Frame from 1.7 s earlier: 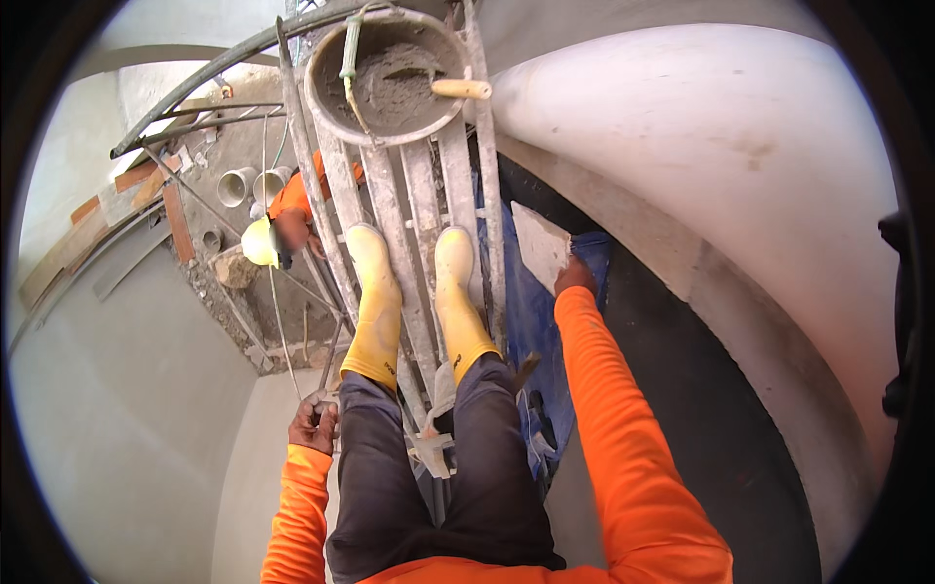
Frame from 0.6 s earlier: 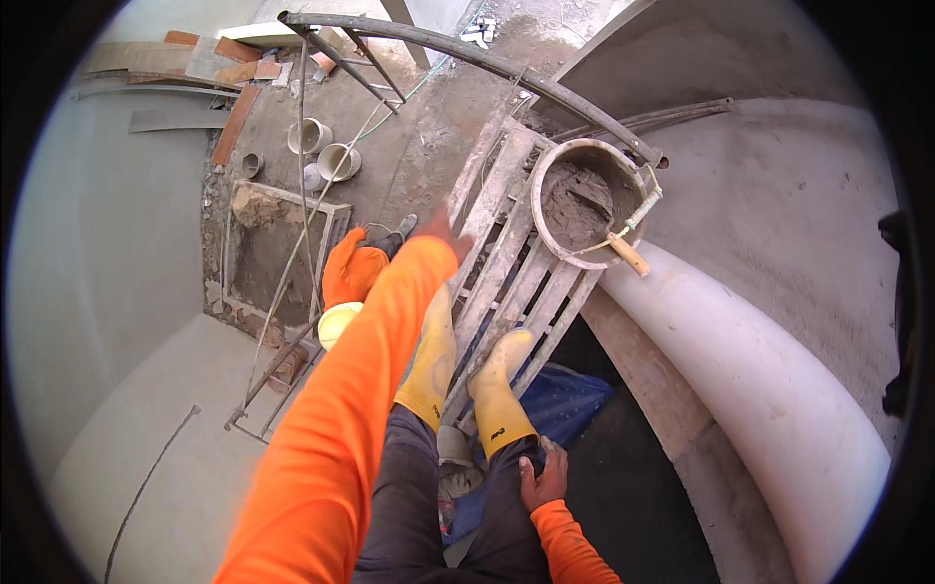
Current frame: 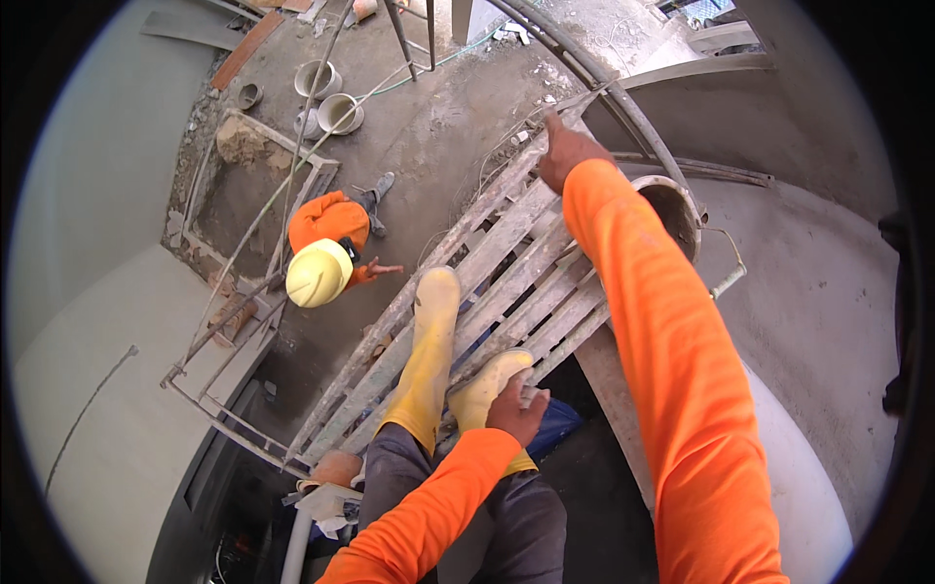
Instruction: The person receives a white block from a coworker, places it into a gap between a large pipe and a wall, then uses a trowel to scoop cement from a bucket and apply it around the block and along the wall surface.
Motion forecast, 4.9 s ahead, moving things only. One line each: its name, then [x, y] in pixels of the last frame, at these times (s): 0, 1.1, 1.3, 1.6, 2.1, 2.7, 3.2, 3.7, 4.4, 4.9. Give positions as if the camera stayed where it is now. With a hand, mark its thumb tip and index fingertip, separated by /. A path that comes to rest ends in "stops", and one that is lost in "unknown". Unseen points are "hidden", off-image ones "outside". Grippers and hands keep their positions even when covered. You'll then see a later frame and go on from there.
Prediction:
left hand: [544, 395]/[521, 374] [514, 342]/[484, 328] [519, 344]/[494, 330] [524, 346]/[502, 331] [504, 333]/[479, 320] [524, 342]/[501, 328] [528, 345]/[508, 330] [535, 347]/[516, 332] stops
right hand: [552, 157]/[550, 110] [555, 420]/[575, 383] [545, 204]/[566, 156] [548, 96]/[549, 67] [546, 404]/[567, 360] [526, 489]/[553, 459] stops

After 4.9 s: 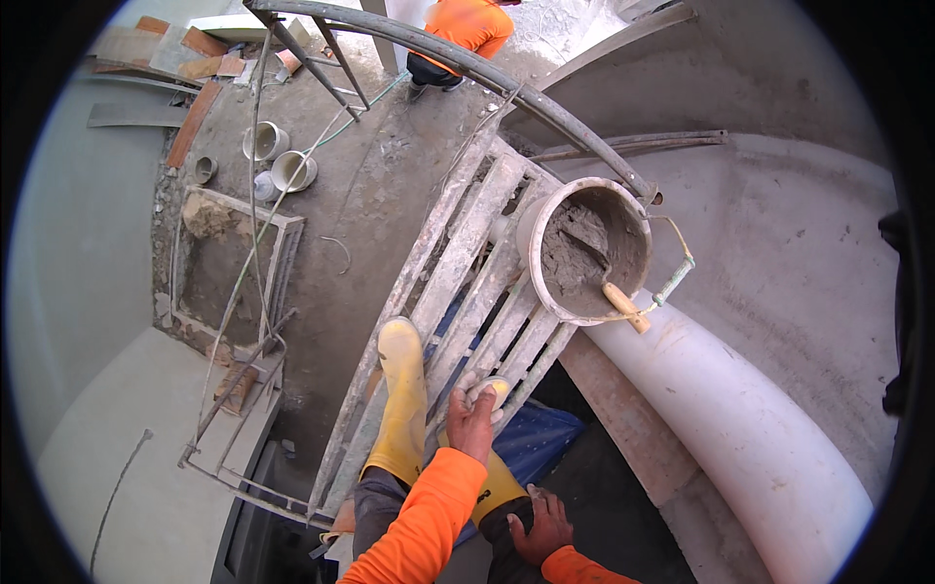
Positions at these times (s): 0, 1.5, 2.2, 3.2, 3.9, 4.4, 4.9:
white block: hidden [398, 225] [619, 560] hidden hidden hidden hidden
left hand: [490, 386]/[474, 373] [406, 381]/[381, 371] outside/[615, 534] unknown
right hand: [513, 519]/[535, 488] [421, 228]/[410, 244] outside/[633, 567] unknown

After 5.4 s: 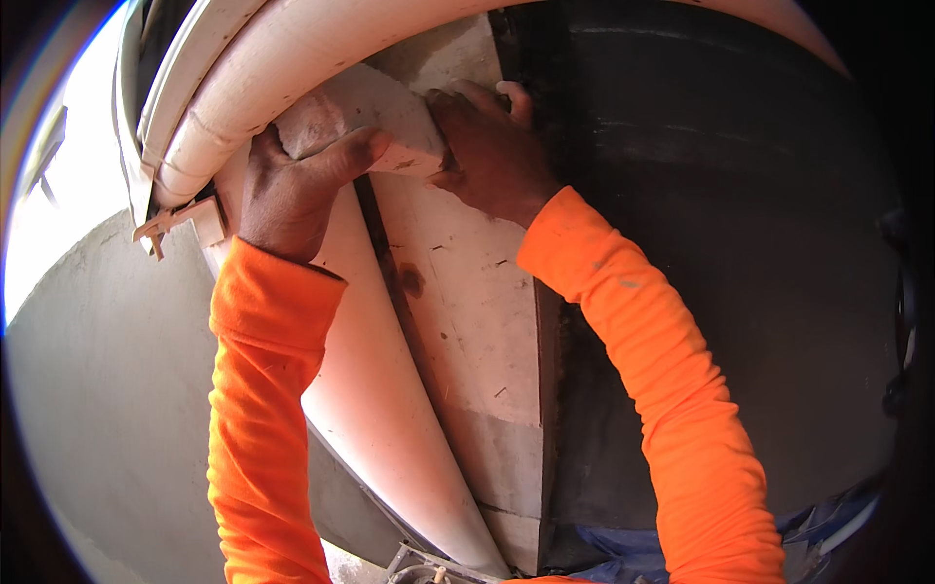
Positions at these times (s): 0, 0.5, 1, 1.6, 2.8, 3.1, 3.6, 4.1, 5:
white block: [362, 123] [364, 119] [366, 121] [369, 121] [375, 115] [381, 118] [364, 119] [372, 118] [380, 118]
left hand: [377, 135]/[330, 69] [384, 140]/[332, 53] [389, 132]/[352, 67] [407, 138]/[354, 86] [452, 168]/[427, 131] [453, 173]/[413, 135] [417, 157]/[364, 109] [432, 179]/[401, 122] [460, 167]/[429, 124]
right hand: [435, 175]/[429, 102] [435, 166]/[429, 98] [429, 170]/[429, 100] [438, 168]/[437, 95] [438, 158]/[436, 94] [452, 174]/[447, 102] [511, 208]/[511, 134] [454, 169]/[456, 105] [455, 166]/[458, 105]

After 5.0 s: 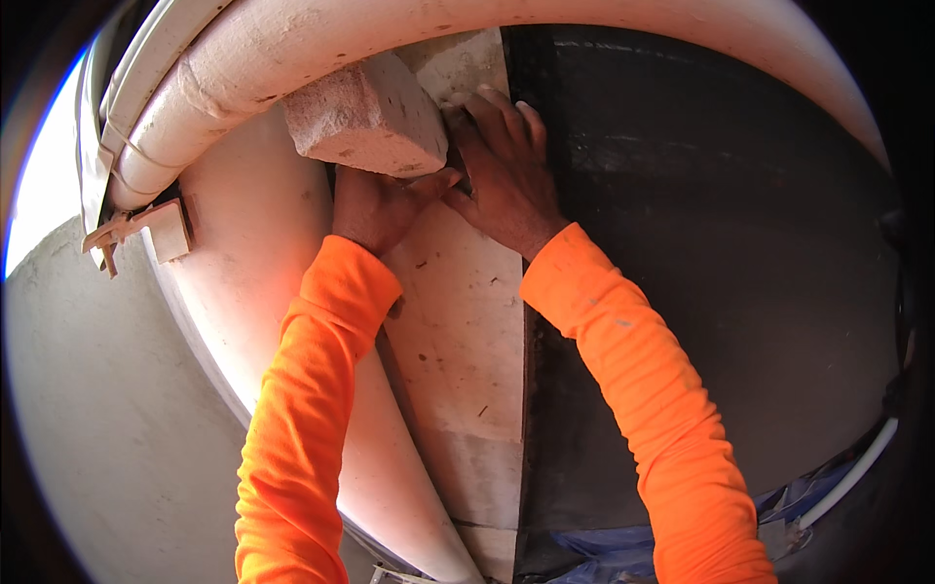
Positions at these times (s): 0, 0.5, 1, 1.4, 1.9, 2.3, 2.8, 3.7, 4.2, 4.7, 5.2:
white block: [368, 120] [371, 121] [421, 150] [486, 72] [495, 66] [502, 61] [511, 55] [478, 51] [455, 49] stops
left hand: [452, 178]/[417, 131] [449, 180]/[419, 137] [492, 256]/[458, 165] [454, 175]/[389, 84] [453, 103]/[401, 50] [512, 81]/[475, 13] [559, 91]/outside [527, 30]/outside [515, 92]/[473, 15] [502, 84]/[457, 8] [489, 83]/outside
right hand: [445, 177]/[456, 111] [421, 178]/[425, 104] [472, 255]/[460, 140] [500, 63]/[506, 19] [447, 48]/[442, 33] [476, 52]/[471, 24] [493, 87]/[486, 42] [434, 57]/outside outside outside outside

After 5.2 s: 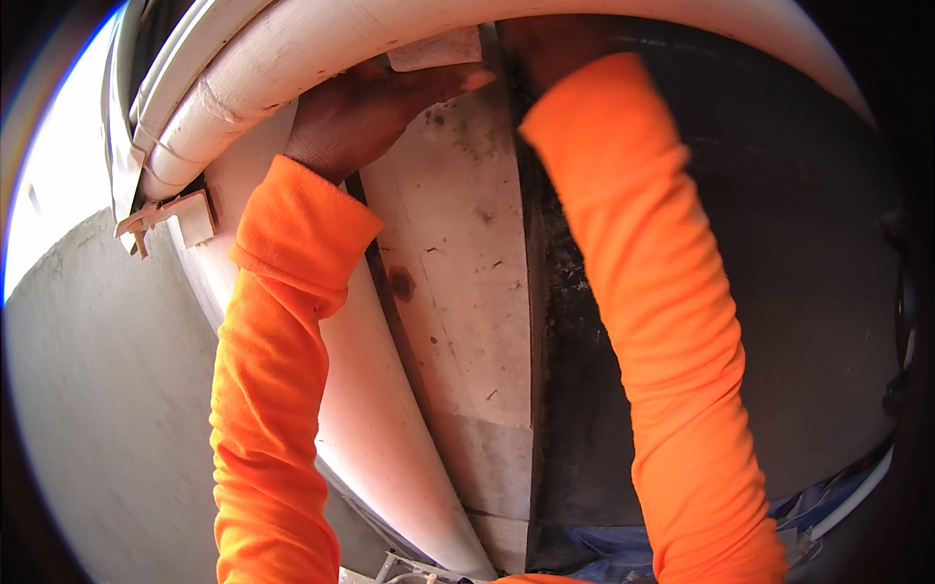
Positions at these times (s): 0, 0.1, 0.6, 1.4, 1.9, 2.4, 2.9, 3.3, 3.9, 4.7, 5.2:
white block: [434, 50] [430, 49] [426, 50] [423, 49] [433, 42] [433, 42] [433, 42] [433, 42] [451, 58] [443, 55] [425, 55]
left hand: [473, 79]/[434, 3] [484, 79]/[448, 2] [472, 72]/[432, 1] [451, 82]/[407, 36] [436, 159]/[393, 92] [445, 236]/[417, 164] [447, 271]/[415, 219] [445, 243]/[391, 178] [495, 78]/[469, 22] [500, 70]/[459, 9] [476, 66]/outside
right hand: outside outside outside outside [658, 289]/[643, 261] [578, 564]/[579, 561] [558, 566]/[564, 562] [558, 472]/[552, 466] outside outside outside

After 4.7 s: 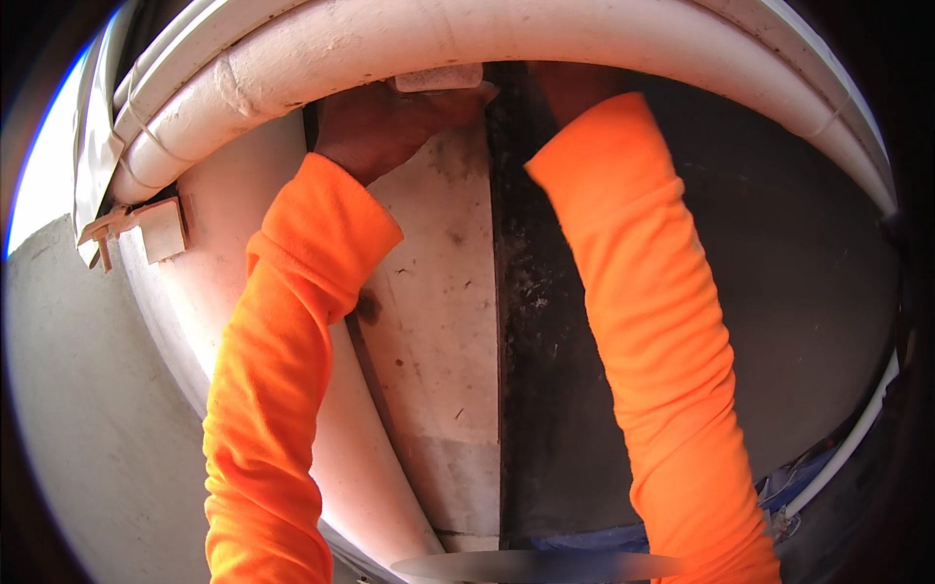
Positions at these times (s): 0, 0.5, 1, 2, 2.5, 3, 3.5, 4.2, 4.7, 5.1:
white block: [438, 77] [417, 75] [383, 59] hidden hidden hidden hidden hidden hidden hidden
left hand: [496, 98]/[462, 33] [472, 91]/[423, 16] [440, 248]/[438, 181] [473, 527]/[485, 516] outside/[430, 574] outside outside outside outside outside
right hand: outside [508, 5]/outside [593, 465]/[593, 463] outside outside outside outside outside outside outside

